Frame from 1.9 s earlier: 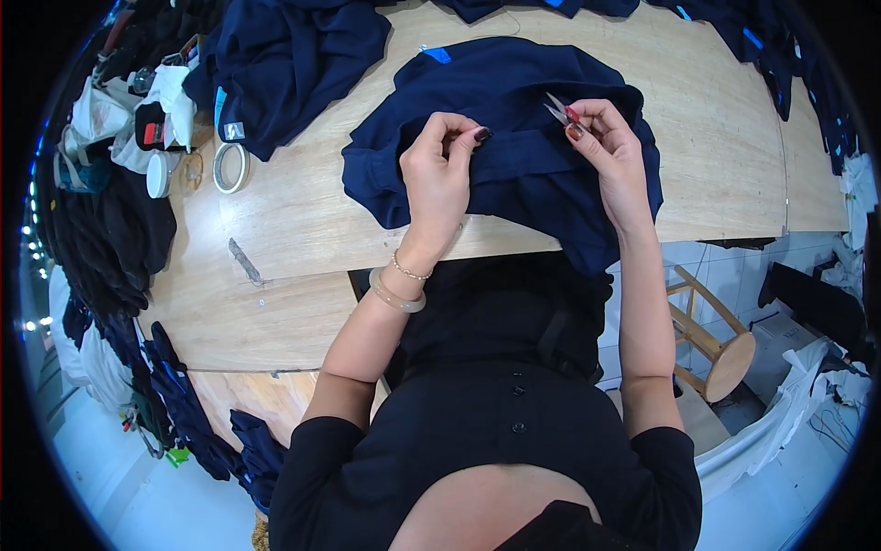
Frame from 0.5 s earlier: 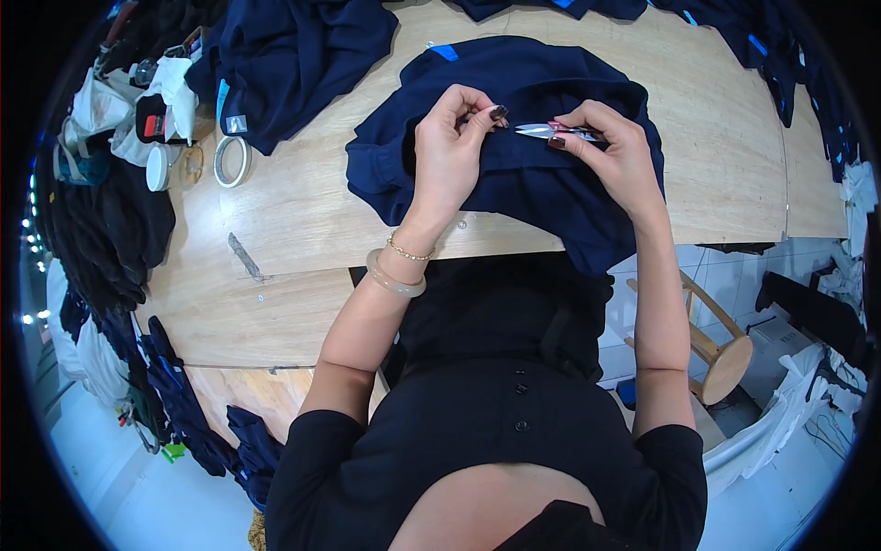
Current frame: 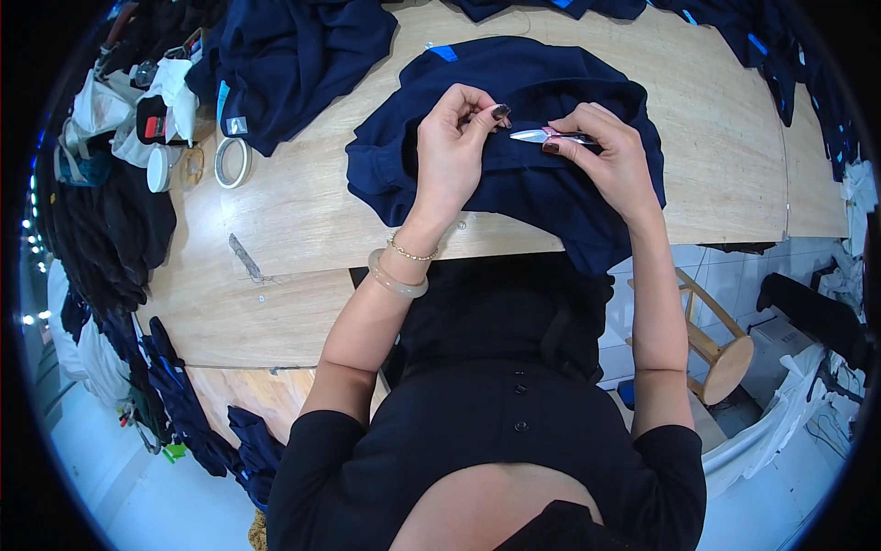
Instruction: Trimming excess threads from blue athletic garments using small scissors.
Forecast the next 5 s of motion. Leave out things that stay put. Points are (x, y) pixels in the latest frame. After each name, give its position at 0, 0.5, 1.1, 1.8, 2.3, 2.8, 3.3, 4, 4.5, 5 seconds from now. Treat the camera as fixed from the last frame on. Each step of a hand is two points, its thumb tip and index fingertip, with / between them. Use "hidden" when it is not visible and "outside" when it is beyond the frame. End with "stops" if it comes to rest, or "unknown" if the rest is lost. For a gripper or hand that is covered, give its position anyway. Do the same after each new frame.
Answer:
small red-handled thread snips: (549, 136) (544, 134) (572, 125) (556, 145) (556, 144) (545, 145) (517, 147) (532, 121) (567, 139) (556, 142)
left hand: (495, 109)/(495, 112) (499, 108)/(499, 111) (487, 145)/(481, 104) (511, 180)/(508, 130) (509, 181)/(507, 128) (511, 192)/(501, 133) (509, 180)/(500, 128) stops
right hand: (552, 145)/(557, 130) (548, 143)/(556, 130) (572, 138)/(578, 125) (554, 159)/(566, 140) (554, 156)/(564, 138) (544, 158)/(551, 136) (528, 149)/(522, 130) (525, 135)/(528, 132) (568, 153)/(576, 134) (558, 156)/(564, 138)

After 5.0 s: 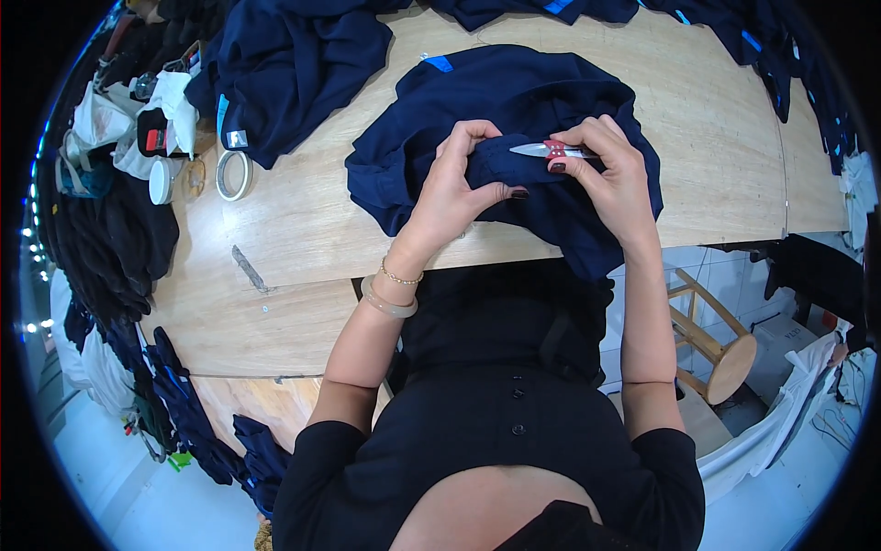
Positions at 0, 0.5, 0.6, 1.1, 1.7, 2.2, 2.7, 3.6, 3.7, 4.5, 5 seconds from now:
small red-handled thread snips: (552, 150) (548, 150) (549, 150) (554, 134) (559, 130) (564, 123) (542, 139) (539, 155) (534, 159) (567, 123) (575, 134)
left hand: (505, 191)/(496, 139) (509, 192)/(497, 139) (509, 192)/(497, 140) (508, 194)/(502, 134) (491, 176)/(480, 170) (478, 158)/(480, 153) (475, 132)/(477, 132) (508, 191)/(493, 168) (507, 188)/(493, 169) (501, 163)/(503, 153) (490, 158)/(489, 157)
right hand: (554, 164)/(560, 145) (549, 164)/(556, 143) (550, 165)/(557, 142) (550, 149)/(554, 134) (555, 141)/(558, 132) (559, 138)/(562, 123) (544, 150)/(548, 135) (535, 183)/(544, 148) (536, 180)/(544, 149) (555, 135)/(554, 139) (576, 145)/(568, 140)

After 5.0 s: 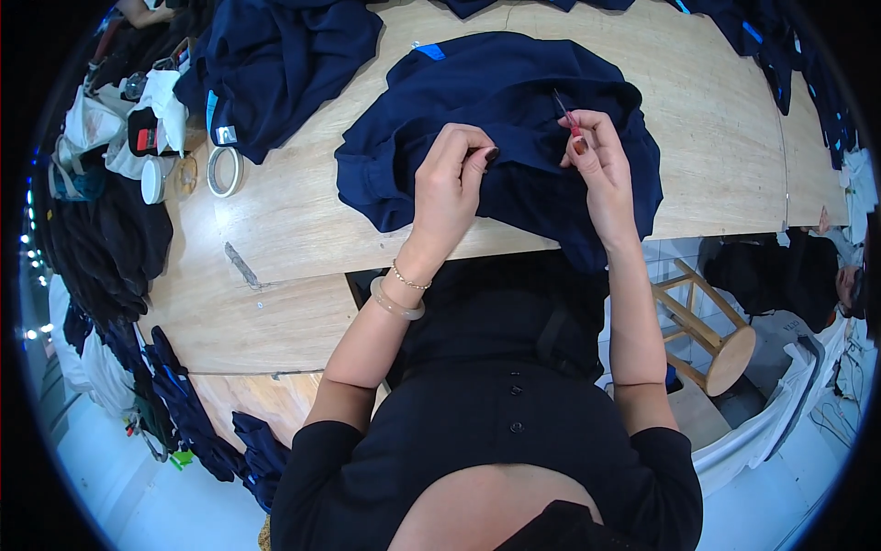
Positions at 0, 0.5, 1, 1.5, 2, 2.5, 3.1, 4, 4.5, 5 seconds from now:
small red-handled thread snips: (571, 123) (565, 150) (559, 159) (561, 158) (560, 157) (557, 148) (560, 164) (563, 157) (560, 160) (548, 165)
left hand: (483, 148)/(482, 147) (487, 152)/(487, 154) (502, 169)/(496, 169) (491, 163)/(486, 163) (504, 179)/(493, 172) (489, 156)/(489, 152) (488, 144)/(490, 143) (487, 152)/(486, 148) (499, 180)/(493, 161) (490, 153)/(491, 149)
right hand: (572, 133)/(564, 129) (560, 159)/(560, 151) (550, 170)/(554, 159) (554, 168)/(556, 159) (553, 168)/(555, 158) (553, 162)/(557, 141) (555, 172)/(559, 158) (558, 168)/(563, 150) (556, 172)/(561, 153) (547, 177)/(551, 161)

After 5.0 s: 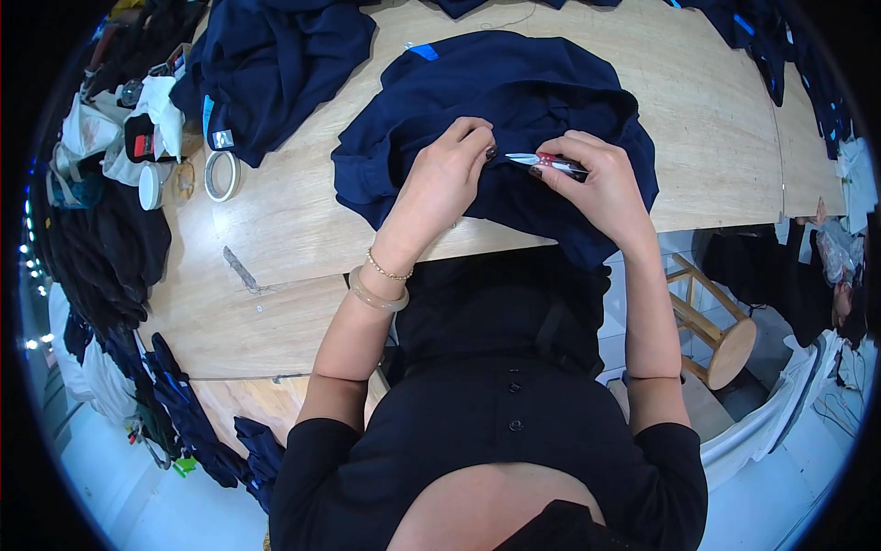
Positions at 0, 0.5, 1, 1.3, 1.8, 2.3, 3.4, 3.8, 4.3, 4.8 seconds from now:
small red-handled thread snips: (544, 161) (539, 160) (530, 159) (552, 151) (560, 158) (558, 162) (549, 154) (559, 150) (557, 152) (567, 135)
left hand: (486, 150)/(487, 146) (486, 150)/(488, 143) (486, 148)/(491, 140) (468, 152)/(467, 152) (486, 175)/(478, 168) (486, 147)/(489, 141) (475, 139)/(479, 132) (485, 156)/(485, 145) (472, 149)/(473, 150) (491, 215)/(495, 223)
right hand: (543, 172)/(546, 156) (537, 169)/(541, 157) (533, 164)/(535, 151) (549, 161)/(549, 149) (553, 169)/(557, 152) (552, 174)/(555, 156) (547, 171)/(548, 151) (555, 162)/(556, 144) (554, 166)/(554, 146) (566, 148)/(562, 135)

